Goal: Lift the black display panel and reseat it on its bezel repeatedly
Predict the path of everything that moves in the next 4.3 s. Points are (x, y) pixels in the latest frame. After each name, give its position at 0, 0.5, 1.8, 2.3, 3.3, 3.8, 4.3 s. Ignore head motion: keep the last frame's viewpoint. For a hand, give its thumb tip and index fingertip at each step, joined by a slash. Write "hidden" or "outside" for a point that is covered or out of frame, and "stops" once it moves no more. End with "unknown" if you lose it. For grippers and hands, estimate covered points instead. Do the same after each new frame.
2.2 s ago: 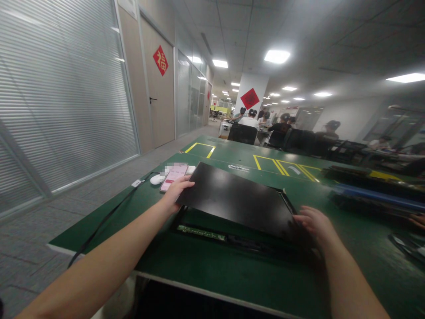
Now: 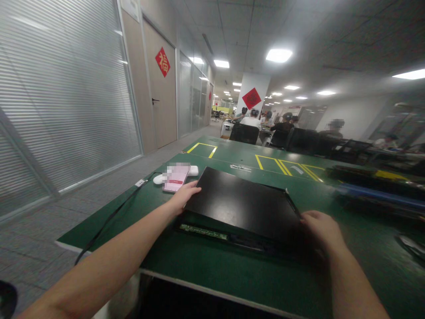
left hand: (204, 191)/(207, 183) (202, 191)/(207, 182) (204, 189)/(203, 181) (205, 189)/(204, 181) (201, 198)/(203, 193) stops

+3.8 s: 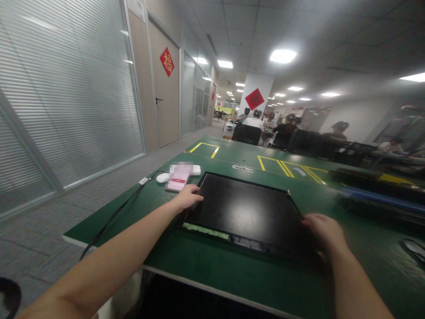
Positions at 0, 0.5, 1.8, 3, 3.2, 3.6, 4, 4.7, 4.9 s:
left hand: (204, 198)/(204, 196) (203, 199)/(204, 195) (198, 224)/(215, 206) (203, 199)/(204, 192) (195, 197)/(203, 195) (194, 198)/(203, 194) (194, 197)/(201, 192) unknown

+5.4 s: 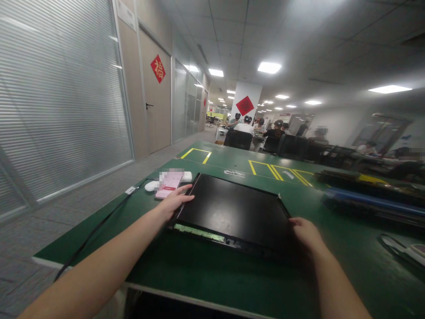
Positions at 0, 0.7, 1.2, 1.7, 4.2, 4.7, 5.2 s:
black display panel: (236, 211) (235, 211) (236, 211) (236, 210) (290, 197) hidden hidden
left hand: (195, 197)/(191, 186) (198, 203)/(195, 189) (197, 203)/(197, 189) (197, 202)/(198, 189) (201, 208)/(200, 196) (202, 215)/(203, 203) (202, 217)/(203, 204)
right hand: (294, 229)/(288, 222) (296, 229)/(288, 221) (293, 229)/(287, 222) (292, 229)/(287, 222) (334, 218)/(335, 213) unknown

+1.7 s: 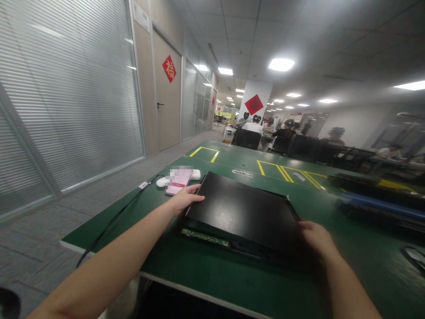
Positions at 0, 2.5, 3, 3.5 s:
black display panel: (244, 210) (301, 200) hidden hidden
left hand: (206, 199)/(207, 186) (209, 205)/(209, 194) (210, 212)/(211, 201) (211, 214)/(211, 202)
right hand: (302, 233)/(297, 225) (350, 225)/(351, 219) unknown

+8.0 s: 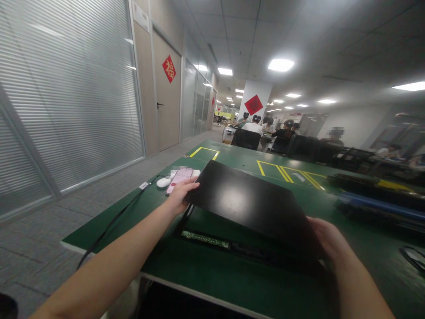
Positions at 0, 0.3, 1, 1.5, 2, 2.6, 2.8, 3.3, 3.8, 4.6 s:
black display panel: (248, 201) (246, 200) (241, 204) (236, 200) (243, 208) stops
left hand: (201, 186)/(203, 178) (202, 188)/(204, 178) (201, 193)/(199, 184) (199, 187)/(197, 180) (206, 199)/(202, 190) (207, 200)/(202, 192) (208, 200)/(202, 192) (207, 200)/(202, 192) (208, 200)/(202, 192) (205, 195)/(207, 189)
right hand: (304, 222)/(302, 220) (311, 220)/(307, 214) (305, 221)/(302, 213) (303, 218)/(300, 210) (308, 220)/(305, 215) (307, 222)/(304, 218) (305, 223)/(302, 220) (305, 223)/(300, 222) (305, 224)/(301, 224) (306, 224)/(302, 226)

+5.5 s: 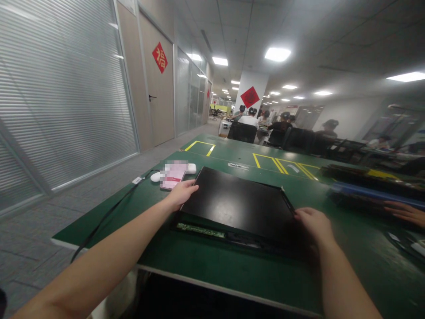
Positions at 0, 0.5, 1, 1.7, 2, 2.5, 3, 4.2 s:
left hand: (201, 188)/(203, 181) (202, 188)/(203, 182) (200, 189)/(203, 183) (201, 188)/(202, 182) (200, 186)/(202, 180) (197, 192)/(201, 190) (196, 194)/(199, 194) (195, 193)/(196, 190)

